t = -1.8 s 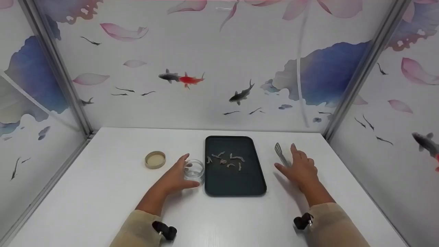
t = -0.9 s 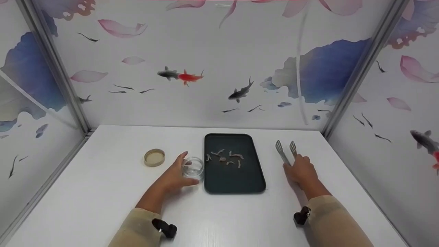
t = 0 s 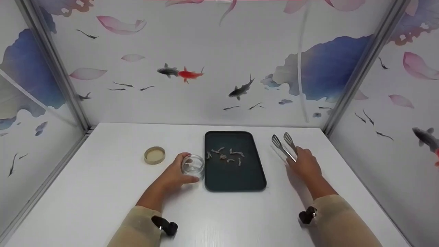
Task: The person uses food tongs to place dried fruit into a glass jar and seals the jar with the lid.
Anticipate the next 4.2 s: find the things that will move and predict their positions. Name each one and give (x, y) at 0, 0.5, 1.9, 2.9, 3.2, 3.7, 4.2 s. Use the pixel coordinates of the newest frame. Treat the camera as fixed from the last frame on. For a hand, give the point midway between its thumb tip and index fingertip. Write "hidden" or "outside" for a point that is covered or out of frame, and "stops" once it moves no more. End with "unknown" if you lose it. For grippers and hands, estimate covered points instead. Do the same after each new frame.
metal food tongs: (287, 149) (271, 150) (254, 164) (249, 160) (240, 156) (225, 156) (212, 162)
short dried fruit strip: (239, 162) (239, 162) hidden (231, 151) hidden hidden hidden
right hand: (295, 154) (278, 155) (263, 170) (258, 165) (250, 162) (234, 162) (222, 166)

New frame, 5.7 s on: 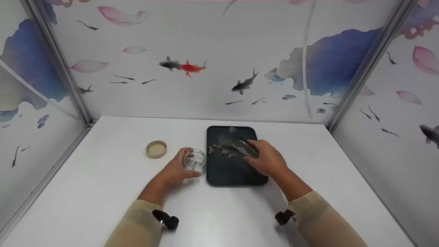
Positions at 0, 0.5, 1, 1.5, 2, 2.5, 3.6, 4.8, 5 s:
metal food tongs: (240, 143) (249, 146) (251, 150) (252, 150) (253, 151) (254, 151) (234, 145) (212, 154) (211, 154)
right hand: (250, 149) (258, 150) (261, 154) (262, 156) (262, 158) (263, 156) (243, 151) (222, 160) (221, 159)

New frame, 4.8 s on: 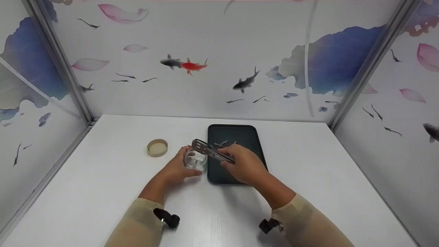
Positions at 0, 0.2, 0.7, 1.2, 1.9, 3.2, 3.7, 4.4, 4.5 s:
metal food tongs: (213, 152) (212, 153) (212, 151) (218, 150) (232, 150) (245, 157) (246, 158) (238, 152) (237, 152)
right hand: (223, 158) (222, 158) (222, 157) (228, 155) (242, 155) (256, 164) (256, 164) (248, 158) (246, 158)

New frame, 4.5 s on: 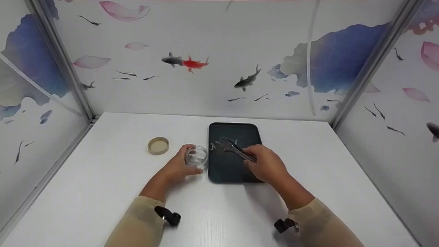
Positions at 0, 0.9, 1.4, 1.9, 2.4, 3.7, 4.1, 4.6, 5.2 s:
metal food tongs: (238, 151) (219, 151) (214, 154) (215, 152) (232, 142) (245, 145) (248, 146) (248, 144) (237, 145)
right hand: (247, 157) (228, 158) (223, 161) (225, 157) (240, 148) (257, 151) (257, 151) (256, 150) (246, 151)

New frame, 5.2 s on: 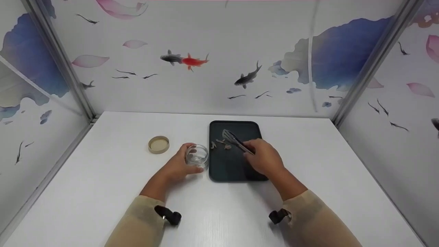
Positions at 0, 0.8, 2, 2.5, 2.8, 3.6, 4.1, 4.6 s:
metal food tongs: (237, 143) (225, 147) (212, 151) (217, 149) (224, 149) (240, 146) (238, 149) (240, 150)
right hand: (247, 149) (233, 153) (222, 157) (227, 155) (235, 154) (250, 152) (249, 155) (249, 157)

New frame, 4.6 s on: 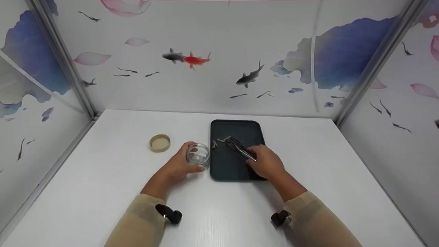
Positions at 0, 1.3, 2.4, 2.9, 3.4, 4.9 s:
metal food tongs: (241, 150) (231, 149) (214, 153) (213, 153) (216, 148) (237, 139)
right hand: (250, 156) (240, 154) (223, 160) (222, 159) (226, 155) (248, 144)

